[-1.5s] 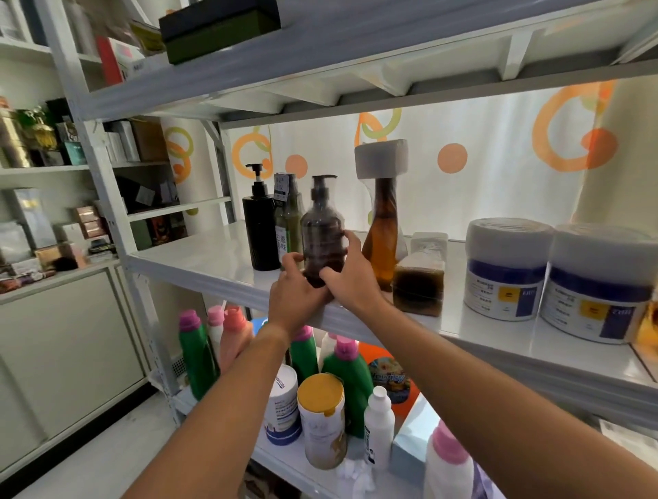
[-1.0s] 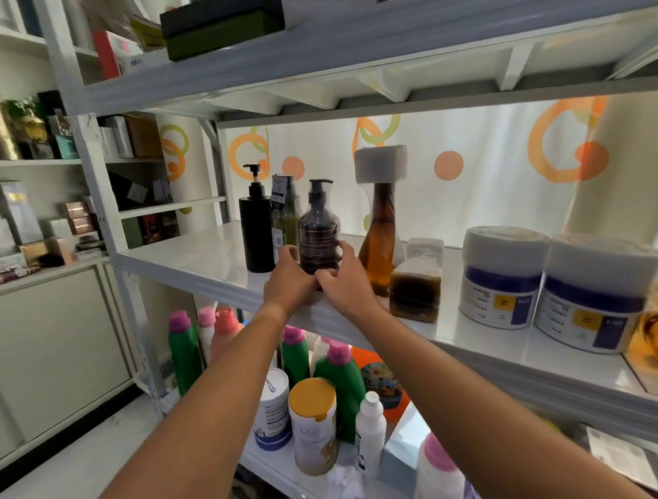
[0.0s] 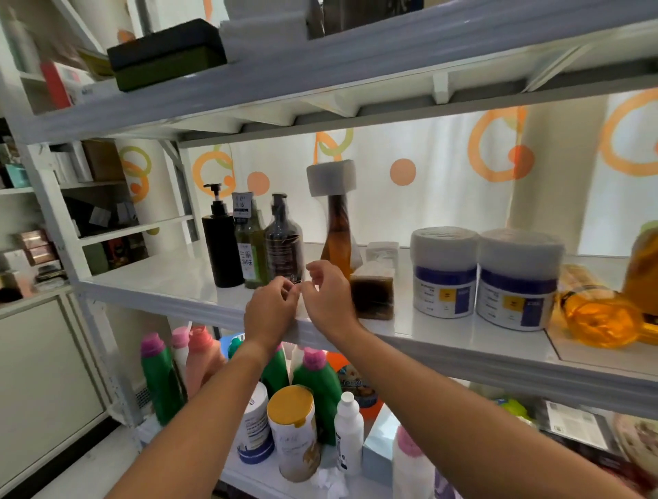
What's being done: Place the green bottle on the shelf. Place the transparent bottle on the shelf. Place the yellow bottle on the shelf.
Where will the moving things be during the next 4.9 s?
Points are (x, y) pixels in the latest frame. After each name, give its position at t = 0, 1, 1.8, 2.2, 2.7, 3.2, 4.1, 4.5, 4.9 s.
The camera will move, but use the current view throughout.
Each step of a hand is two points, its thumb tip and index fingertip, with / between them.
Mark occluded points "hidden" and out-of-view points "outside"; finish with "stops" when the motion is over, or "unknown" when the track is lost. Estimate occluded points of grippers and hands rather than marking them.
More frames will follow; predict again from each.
brown spray bottle with foam-wrapped top: (374, 283) (378, 273) (376, 241) (376, 238) (374, 240) stops
yellow shampoo bottle with black cap: (645, 280) (645, 280) (645, 280) (645, 280) (645, 280) (645, 280) outside outside outside
left hand: (297, 285)/(295, 293) (378, 260)/(369, 284) (378, 283)/(360, 265) (369, 290)/(357, 268) (373, 297)/(363, 270) (456, 292)/(452, 278) outside outside (648, 250)/(627, 226)
right hand: (303, 280)/(304, 265) (384, 260)/(385, 280) (381, 282)/(390, 259) (381, 291)/(394, 270) (377, 295)/(391, 271) (452, 294)/(443, 278) outside outside outside

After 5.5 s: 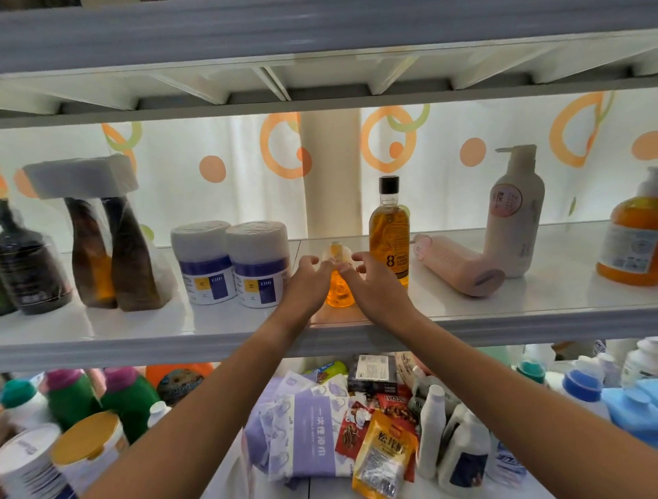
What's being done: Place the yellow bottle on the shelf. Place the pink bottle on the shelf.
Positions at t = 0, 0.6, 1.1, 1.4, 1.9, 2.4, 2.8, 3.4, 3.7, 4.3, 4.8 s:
yellow shampoo bottle with black cap: (338, 280) (339, 281) (340, 245) stops
pink pump bottle: (460, 265) (460, 265) (460, 265) (460, 265) (460, 265) (453, 259) (451, 255) (454, 231) (458, 222) (452, 220) (451, 219)
left hand: (330, 255)/(320, 254) (334, 254)/(325, 244) (340, 274)/(321, 233) (349, 278)/(327, 234) (391, 266)/(397, 255) (468, 251)/(440, 244) (469, 245)/(436, 242) (471, 250)/(429, 219) (468, 259)/(434, 219) (456, 259)/(433, 216) (470, 262)/(440, 234)
right hand: (342, 259)/(350, 252) (339, 273)/(341, 258) (340, 293)/(341, 265) (350, 286)/(339, 270) (402, 262)/(390, 251) (477, 247)/(480, 258) (475, 244)/(475, 247) (477, 253)/(478, 233) (473, 256)/(481, 228) (467, 259)/(464, 237) (492, 249)/(529, 222)

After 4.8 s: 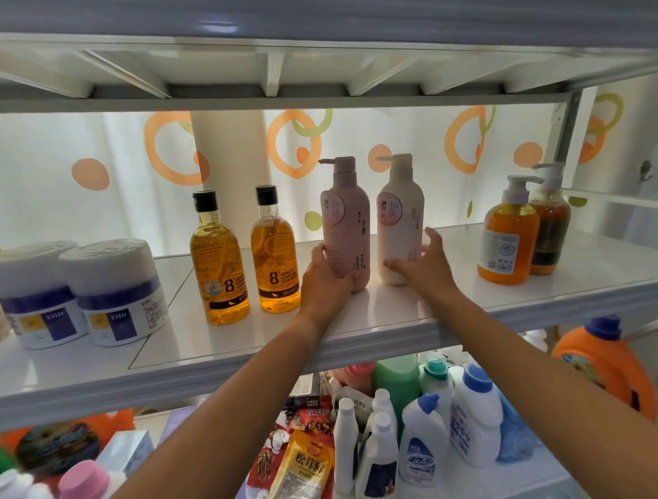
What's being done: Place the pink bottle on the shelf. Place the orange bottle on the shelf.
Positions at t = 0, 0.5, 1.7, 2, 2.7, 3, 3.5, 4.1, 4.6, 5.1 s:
orange pump bottle with white label: (508, 240) (508, 240) (506, 237) (484, 240) (475, 229) stops
amber pump bottle with dark label: (549, 227) (549, 227) (549, 227) (549, 227) (549, 227) (549, 227) (541, 227) (535, 227) stops
left hand: (361, 272)/(333, 244) (361, 269)/(336, 243) (504, 263)/(466, 242) (492, 255)/(458, 241) (512, 254)/(473, 239) (504, 255)/(466, 235) (500, 250)/(467, 234) (498, 254)/(467, 234) (493, 256)/(463, 235) (493, 260)/(464, 236)
right hand: (383, 257)/(417, 228) (375, 267)/(405, 238) (486, 263)/(536, 240) (487, 261)/(524, 246) (460, 255)/(479, 237) (458, 255)/(479, 237) (516, 230)/(577, 214) (505, 237)/(570, 209) (508, 241)/(564, 212) (505, 251)/(551, 217)

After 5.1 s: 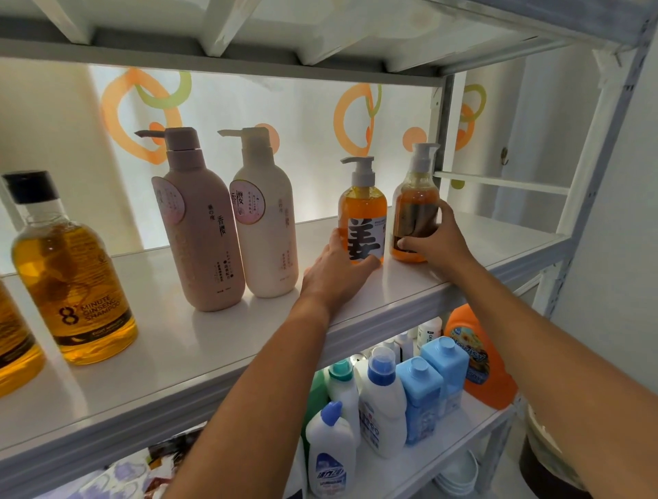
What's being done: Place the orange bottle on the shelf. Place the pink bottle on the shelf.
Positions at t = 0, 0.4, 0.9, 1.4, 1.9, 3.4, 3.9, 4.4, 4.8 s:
pink pump bottle: (199, 228) (199, 228) (199, 228) (199, 228) (199, 228) (199, 228) (199, 228) (202, 228) (212, 222)
left hand: (380, 252)/(352, 226) (381, 253)/(353, 227) (380, 253)/(352, 227) (375, 252)/(345, 221) (378, 251)/(346, 218) (383, 272)/(361, 236) (220, 274)/(195, 244) (228, 287)/(180, 247) (241, 289)/(206, 255)
right hand: (394, 239)/(434, 200) (385, 244)/(415, 206) (386, 241)/(417, 208) (388, 242)/(417, 210) (386, 243)/(419, 213) (379, 238)/(421, 201) (329, 212)/(359, 179) (243, 283)/(288, 221) (252, 277)/(289, 221)

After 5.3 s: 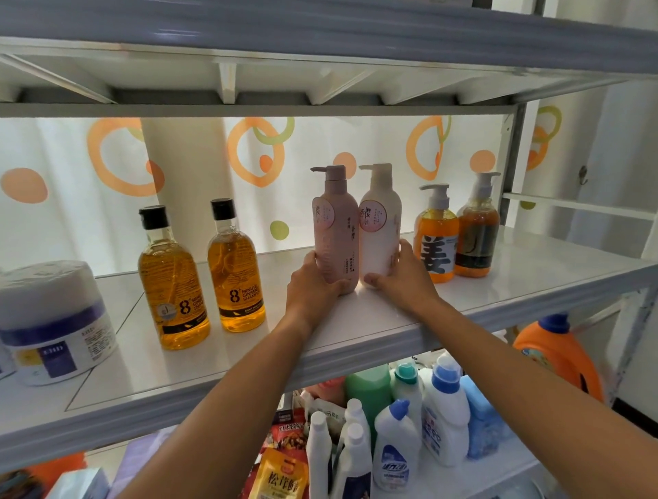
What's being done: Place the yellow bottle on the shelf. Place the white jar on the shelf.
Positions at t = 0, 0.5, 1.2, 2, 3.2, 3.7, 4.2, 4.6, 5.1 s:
yellow shampoo bottle with black cap: (235, 275) (235, 275) (238, 269) (250, 254) (245, 257) stops
yellow shampoo bottle with black cap: (173, 287) (173, 287) (177, 280) (207, 259) (203, 263) stops
cream white pump bottle: (379, 227) (380, 227) (368, 246) stops
white jar with blue band: outside outside outside outside outside (51, 298) (61, 294) stops
white jar with blue band: (53, 321) (53, 321) (53, 321) (53, 321) (59, 319) (113, 290) (121, 287) stops
left hand: (353, 282)/(326, 255) (351, 282)/(313, 238) (205, 332)/(161, 284) (224, 307)/(193, 271) outside (50, 339)/outside (51, 344)/outside (57, 342)/(12, 310) (52, 337)/outside
right hand: (361, 274)/(388, 243) (363, 277)/(388, 246) (219, 321)/(251, 271) (235, 300)/(258, 274) outside/(73, 280) (90, 334)/(123, 281) (93, 329)/(140, 281) (90, 331)/(136, 280) (88, 331)/(133, 281)

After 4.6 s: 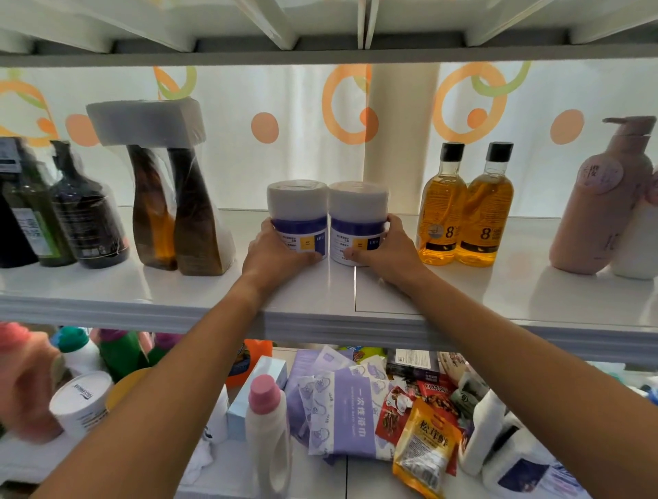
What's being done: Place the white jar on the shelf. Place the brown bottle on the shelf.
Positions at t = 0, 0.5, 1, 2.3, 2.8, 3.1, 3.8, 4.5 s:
left hand: (325, 256)/(290, 224) (320, 251)/(280, 210) (316, 254)/(282, 214) (319, 253)/(285, 216) (319, 254)/(287, 218) (318, 255)/(284, 216) (323, 251)/(282, 211) (320, 254)/(273, 207)

